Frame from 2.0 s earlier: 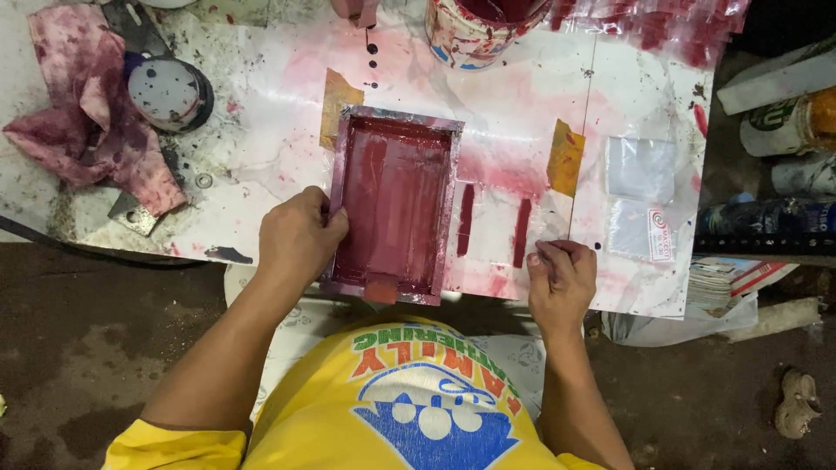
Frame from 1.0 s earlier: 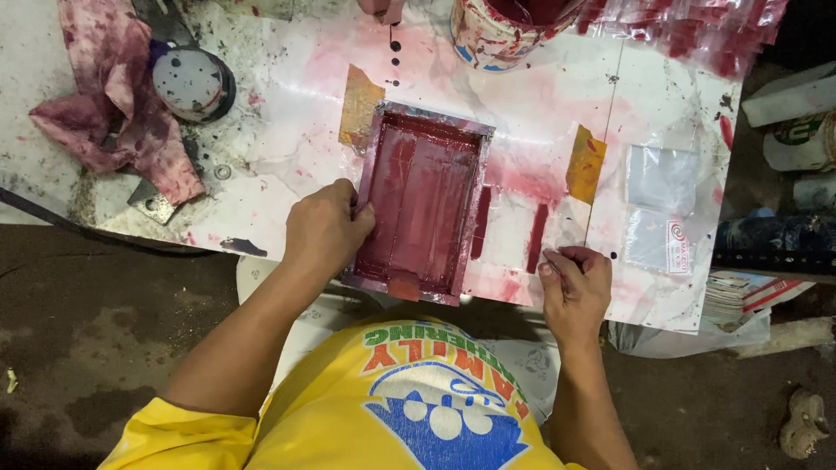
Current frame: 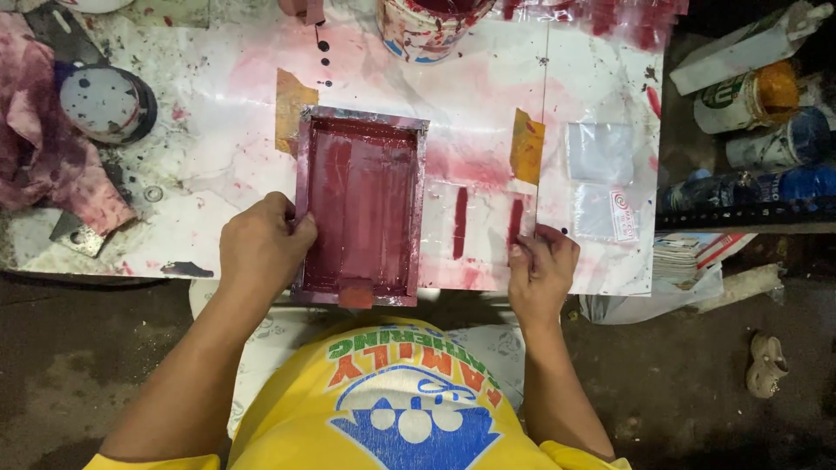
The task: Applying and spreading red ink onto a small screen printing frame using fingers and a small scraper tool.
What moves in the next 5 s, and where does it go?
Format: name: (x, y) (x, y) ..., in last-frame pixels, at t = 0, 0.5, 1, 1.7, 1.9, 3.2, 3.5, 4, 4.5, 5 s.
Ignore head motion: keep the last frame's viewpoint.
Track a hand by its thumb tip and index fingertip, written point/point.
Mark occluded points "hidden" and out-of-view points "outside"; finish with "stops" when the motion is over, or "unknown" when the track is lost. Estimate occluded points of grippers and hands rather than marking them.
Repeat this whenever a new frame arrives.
small red-inked screen printing frame: (361, 208) (374, 211) (382, 214) (418, 214) stops
clear plastic piece with two red strips: (487, 227) (498, 230) stops
left hand: (309, 223)/(292, 223) (322, 222)/(303, 221) (334, 225)/(314, 224) (369, 224)/(352, 225) (375, 225)/(356, 227) (380, 231)/(357, 237) (369, 229)/(349, 230) (369, 226)/(352, 228) stops
right hand: (515, 246)/(520, 240) (531, 250)/(536, 242) (532, 249)/(540, 243) (538, 254)/(545, 240) (542, 254)/(546, 241) (489, 290)/(484, 280) (494, 281)/(494, 269) (493, 269)/(498, 255) (487, 274)/(497, 256) (485, 277)/(495, 258)

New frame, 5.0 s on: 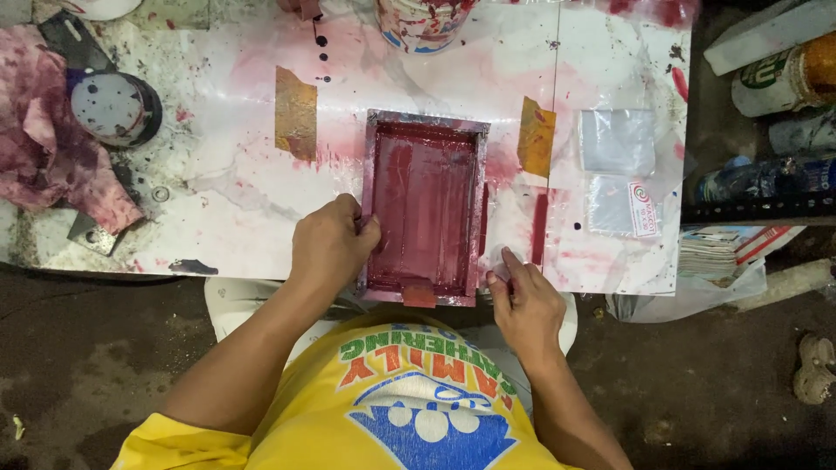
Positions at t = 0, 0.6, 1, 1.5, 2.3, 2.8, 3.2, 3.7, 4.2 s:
left hand: (374, 223)/(356, 223) (378, 224)/(358, 224) (379, 222)/(359, 224) (377, 221)/(360, 223) (373, 221)/(356, 221) (373, 221)/(356, 220) (377, 220)/(355, 221) (378, 218)/(354, 220) (342, 239)/(343, 212)

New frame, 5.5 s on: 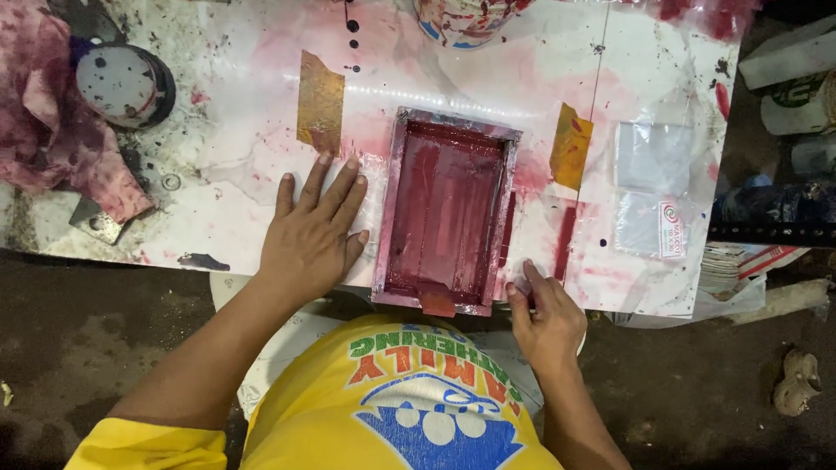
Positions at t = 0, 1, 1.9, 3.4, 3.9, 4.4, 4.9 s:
left hand: (367, 232)/(363, 182) (375, 226)/(383, 193) (371, 227)/(370, 183) stops
right hand: (511, 286)/(525, 269) (509, 285)/(524, 267) (509, 268)/(532, 244) (508, 274)/(533, 244) (514, 262)/(534, 244) (520, 260)/(533, 244) (523, 278)/(534, 252)

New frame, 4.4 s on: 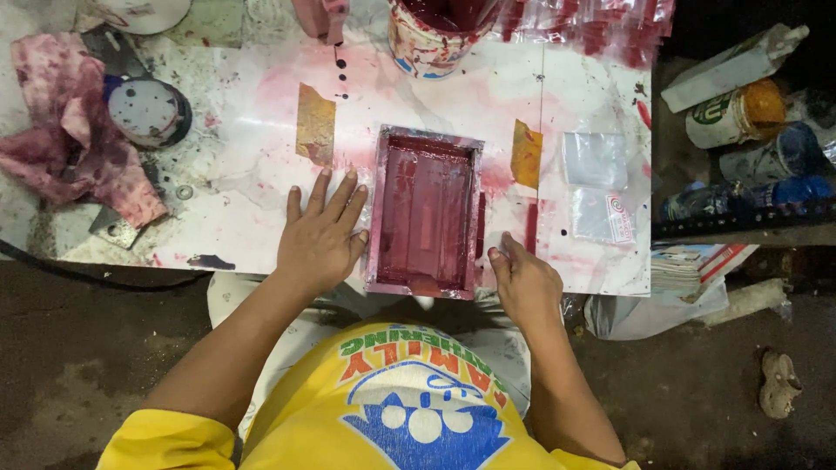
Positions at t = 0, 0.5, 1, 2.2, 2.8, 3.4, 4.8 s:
small reddish scraper: (425, 286) (425, 286) (425, 286) (425, 286) (425, 286) (420, 283) (420, 265)
left hand: (362, 233)/(363, 192) (361, 232)/(359, 191) (362, 234)/(361, 192) (336, 233)/(328, 216) (342, 233)/(333, 220) (397, 267)/(390, 222) (391, 290)/(382, 219)
right hand: (493, 252)/(504, 241) (497, 266)/(505, 245) (473, 287)/(471, 265) (499, 283)/(495, 276) (491, 278)/(488, 273) (420, 294)/(417, 282) (418, 261)/(426, 261)

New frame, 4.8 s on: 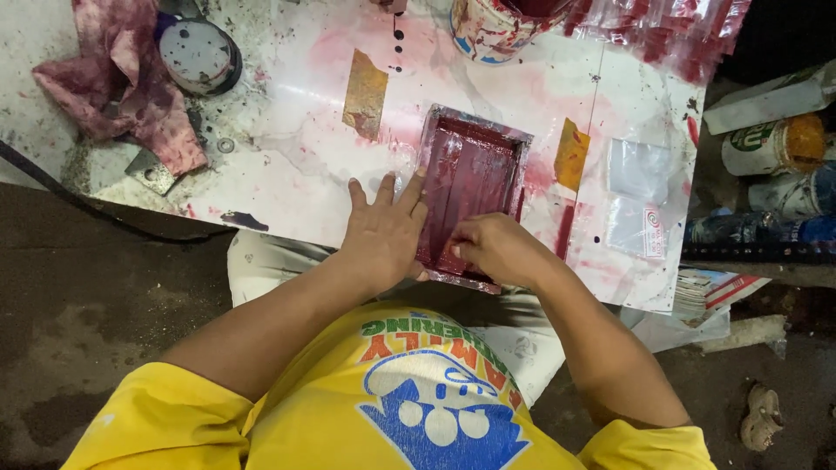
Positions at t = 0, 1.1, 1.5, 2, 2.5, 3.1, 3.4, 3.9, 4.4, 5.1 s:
small reddish scraper: (453, 255) (464, 259) (449, 254) (488, 170) (480, 148) (489, 148) (486, 151) (483, 145) (473, 158) (482, 140)
right hand: (453, 250)/(459, 251) (466, 257)/(478, 256) (448, 243)/(450, 244) (497, 179)/(499, 169) (487, 156)/(487, 141) (489, 154)/(495, 140) (485, 158)/(494, 148) (493, 148)/(500, 141) (481, 168)/(486, 169) (491, 141)/(496, 133)

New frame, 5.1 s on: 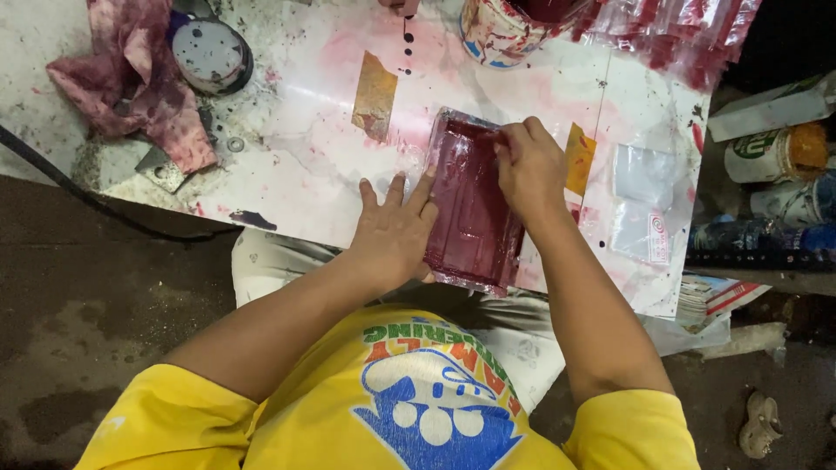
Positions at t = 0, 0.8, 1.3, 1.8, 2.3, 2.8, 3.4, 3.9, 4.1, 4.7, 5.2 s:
small reddish scraper: (490, 144) (479, 244) (477, 154) (464, 260) (494, 159) (491, 145) (464, 262) (491, 165) (492, 171) (472, 151) (464, 257)
right hand: (498, 146)/(503, 138) (485, 237)/(489, 229) (485, 158)/(486, 157) (467, 269)/(466, 263) (489, 165)/(498, 153) (505, 146)/(503, 134) (467, 276)/(462, 272) (488, 171)/(497, 161) (488, 176)/(498, 168) (480, 153)/(486, 158) (467, 269)/(470, 271)

